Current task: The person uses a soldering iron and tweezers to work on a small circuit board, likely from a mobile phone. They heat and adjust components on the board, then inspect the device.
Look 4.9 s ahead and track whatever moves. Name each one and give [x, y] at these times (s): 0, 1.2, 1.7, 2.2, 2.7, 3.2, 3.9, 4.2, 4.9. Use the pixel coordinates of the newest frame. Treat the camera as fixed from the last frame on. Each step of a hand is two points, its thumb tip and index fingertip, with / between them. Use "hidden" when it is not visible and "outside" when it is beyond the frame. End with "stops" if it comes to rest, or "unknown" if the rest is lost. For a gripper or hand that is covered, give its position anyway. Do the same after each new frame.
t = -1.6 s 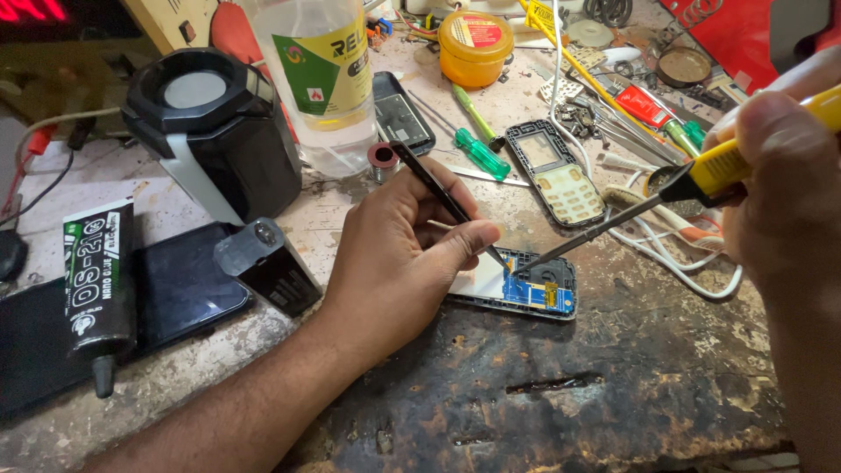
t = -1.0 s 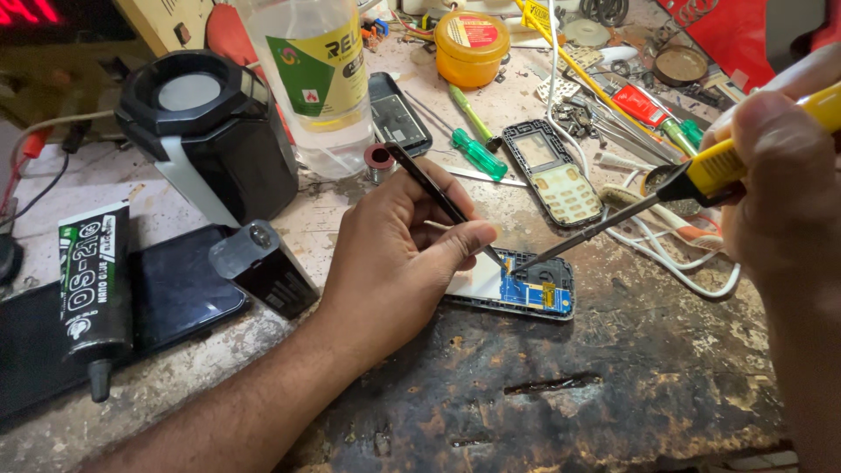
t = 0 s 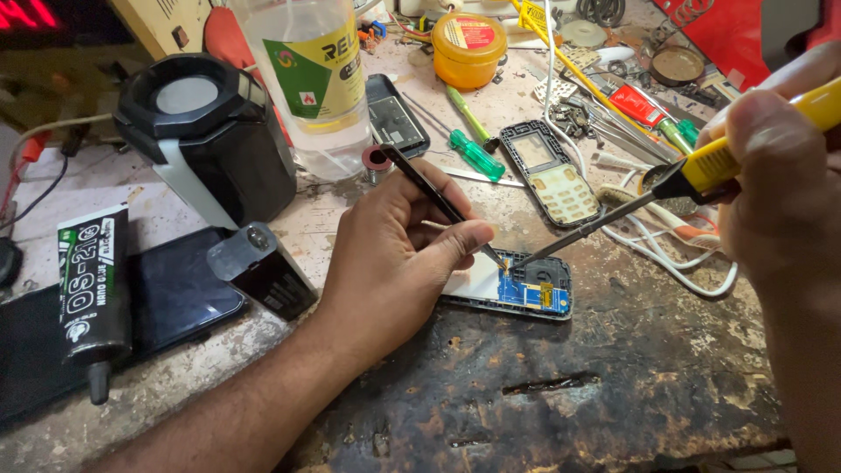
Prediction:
yellow soldering iron: [711, 167] [713, 162] [712, 163] [711, 161] [713, 160] [728, 156] outside outside outside
black tweezers: [442, 204] [443, 202] [443, 203] [441, 201] [442, 200] [440, 200] [400, 156] [409, 150] [573, 242]
left hand: [483, 229]/[463, 219] [480, 226]/[463, 219] [483, 225]/[466, 218] [479, 223]/[462, 216] [478, 224]/[461, 216] [482, 221]/[462, 212] [440, 167]/[414, 124] [441, 169]/[398, 113] [529, 269]/[505, 182]
right hand: [755, 138]/[757, 135] [759, 122]/[751, 147] [756, 121]/[752, 144] [759, 126]/[747, 145] [765, 121]/[752, 136] [765, 118]/[754, 139] outside outside [647, 264]/[656, 156]

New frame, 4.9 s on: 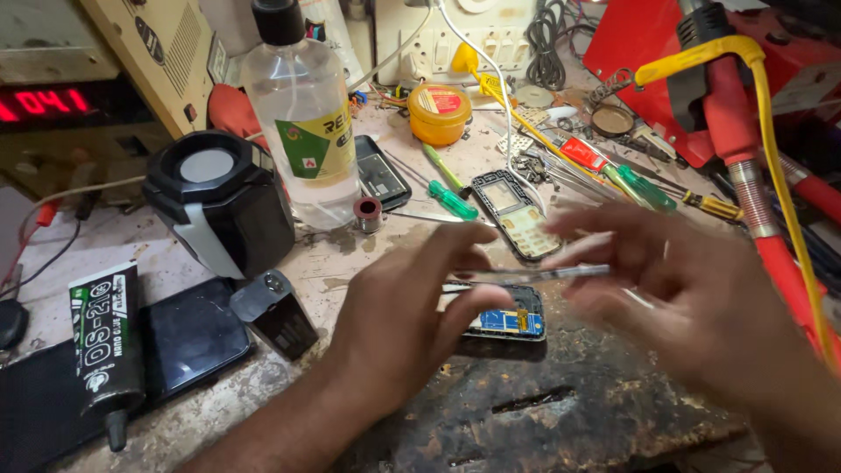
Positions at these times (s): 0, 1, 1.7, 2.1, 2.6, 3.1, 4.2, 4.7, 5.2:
black tweezers: [532, 275] hidden hidden hidden hidden [626, 318] stops
opened phone body with blue circuit board: [484, 314] [472, 319] [487, 321] [494, 331] [495, 350] [489, 298] [435, 281] [437, 279] [432, 263]
flat phone battery: [378, 176] [378, 176] [378, 176] [378, 176] [378, 176] [378, 176] [522, 176] [452, 298] hidden
left hand: [502, 298]/[478, 232] [453, 361]/[443, 290] [449, 359]/[442, 300] [459, 348]/[456, 296] [518, 380]/[499, 314] [506, 333]/[476, 295] [402, 227]/[447, 242] [412, 242]/[453, 249] [420, 249]/[415, 247]
right hand: [588, 288]/[586, 207] [518, 360]/[516, 281] [523, 364]/[546, 282] [536, 377]/[563, 284] [527, 406]/[564, 289] [555, 228]/[543, 199] [540, 182]/[551, 137] [462, 304]/[461, 260] [453, 324]/[449, 261]

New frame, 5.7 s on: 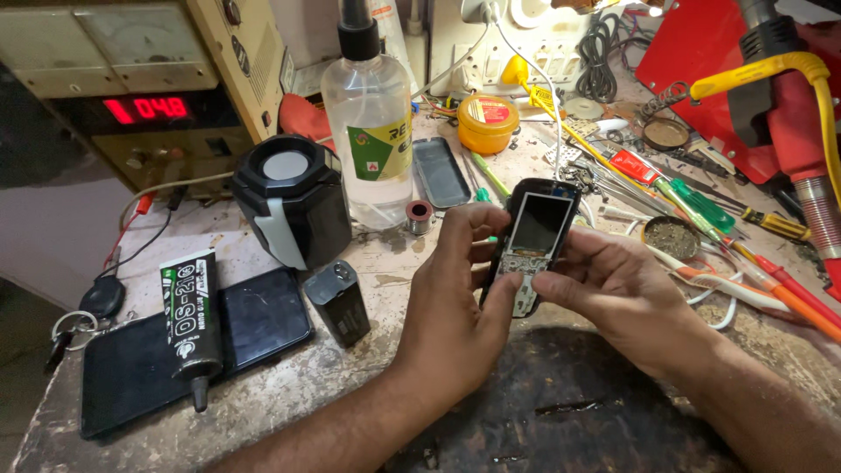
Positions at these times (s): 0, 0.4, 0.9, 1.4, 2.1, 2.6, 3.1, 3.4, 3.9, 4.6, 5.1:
opened phone body with blue circuit board: [531, 247] [518, 321] [521, 307] [501, 240] [496, 278] [510, 278] [527, 255] [540, 287] [563, 312] [552, 299] [536, 323]
flat phone battery: hidden hidden hidden hidden [503, 289] [512, 297] [601, 283] [593, 342] [621, 302] [626, 301] [629, 301]
left hand: [519, 275]/[503, 213] [526, 284]/[563, 252] [522, 291]/[556, 228] [528, 259]/[519, 225] [461, 222]/[511, 242] [479, 235]/[537, 262] [556, 283]/[511, 208] [563, 316]/[529, 242] [598, 343]/[557, 288] [537, 265]/[540, 242] [507, 295]/[496, 263]
right hand: [539, 285]/[521, 251] [522, 328]/[507, 305] [516, 325]/[510, 309] [519, 308]/[521, 242] [494, 354]/[520, 246] [504, 354]/[532, 256] [595, 301]/[607, 265] [602, 379]/[597, 341] [626, 331]/[636, 283] [528, 329]/[568, 283] [518, 365]/[544, 298]

